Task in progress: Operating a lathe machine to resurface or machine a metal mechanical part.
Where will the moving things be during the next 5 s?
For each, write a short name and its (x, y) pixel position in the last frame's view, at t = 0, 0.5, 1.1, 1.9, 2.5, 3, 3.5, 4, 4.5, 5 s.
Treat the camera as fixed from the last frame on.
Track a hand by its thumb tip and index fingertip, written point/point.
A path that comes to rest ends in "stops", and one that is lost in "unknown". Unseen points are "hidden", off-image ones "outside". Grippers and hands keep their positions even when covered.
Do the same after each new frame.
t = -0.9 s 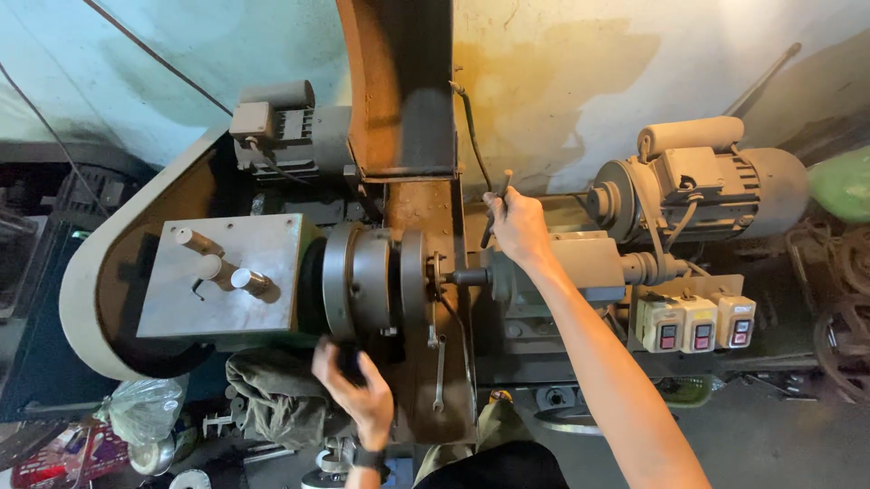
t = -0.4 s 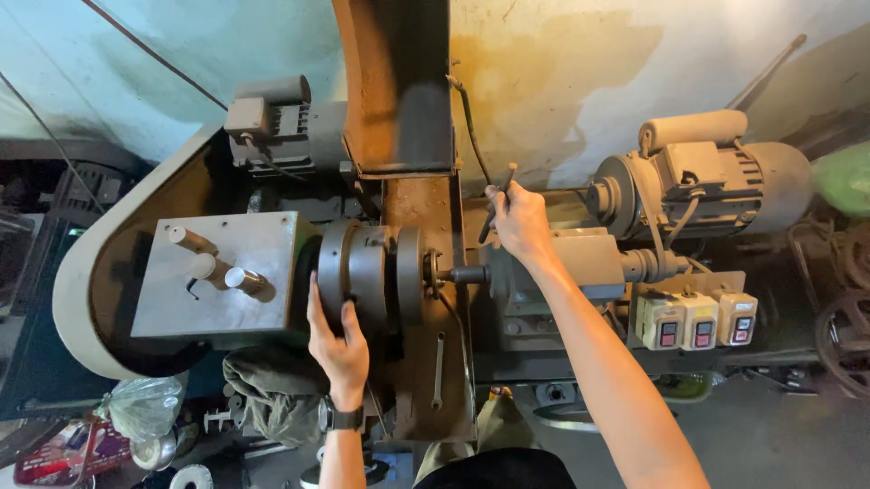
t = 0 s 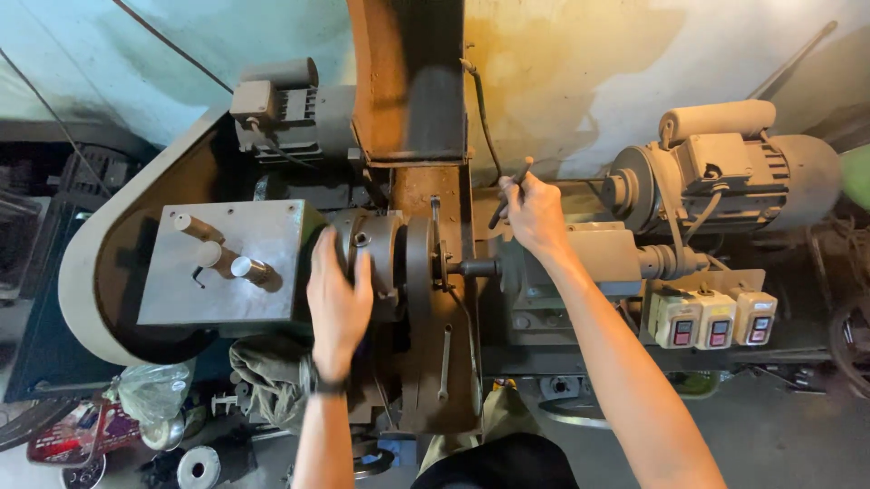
T-handle metal chuck key: (511, 193) (461, 164) (510, 183) (513, 186) (580, 151) (494, 332) (525, 270) (561, 209) (553, 199) (551, 202)
round steel lathe chuck with clamped disc: (378, 264) (375, 265) (381, 262) (376, 265) (370, 269) (370, 269) (370, 269) (395, 266) (390, 255) (394, 256)
left hand: (359, 254)/(329, 231) (369, 212)/(344, 228) (360, 271)/(328, 250) (363, 288)/(330, 272) (335, 431)/(315, 433) (360, 414)/(333, 432) (360, 418)/(333, 435) (395, 249)/(364, 225) (366, 243)/(344, 230) (374, 253)/(347, 236)
right hand: (506, 180)/(505, 187) (455, 160)/(450, 166) (504, 172)/(504, 180) (509, 170)/(505, 180) (535, 213)/(544, 218) (508, 313)/(492, 316) (547, 250)/(534, 245) (576, 195)/(563, 203) (559, 186)/(546, 193) (554, 192)/(543, 195)

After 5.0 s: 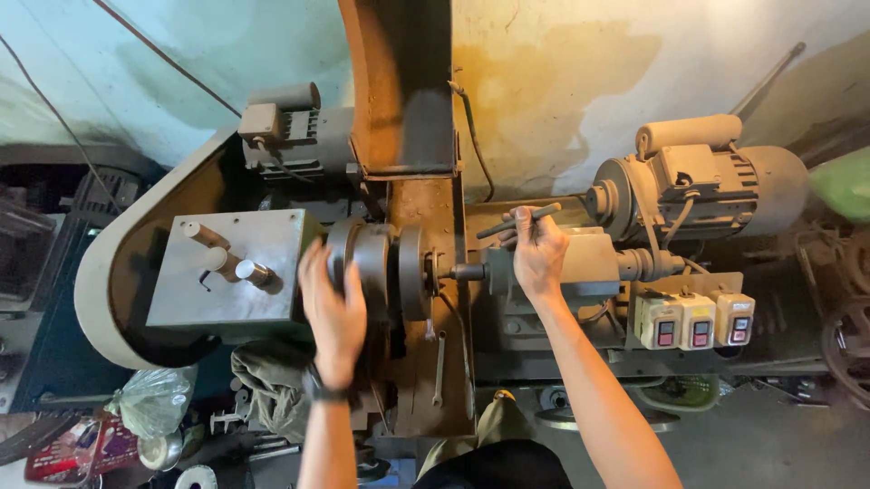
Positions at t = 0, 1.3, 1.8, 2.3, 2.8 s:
T-handle metal chuck key: (519, 220) (429, 409) (538, 225) (533, 230) (513, 345)
left hand: (353, 268)/(327, 251) (321, 456)/(308, 470) (349, 335)/(331, 312) (350, 268)/(326, 256) (341, 318)/(308, 303)
right hand: (521, 210)/(513, 214) (436, 401)/(422, 402) (548, 216)/(535, 216) (540, 220)/(530, 220) (508, 341)/(501, 335)

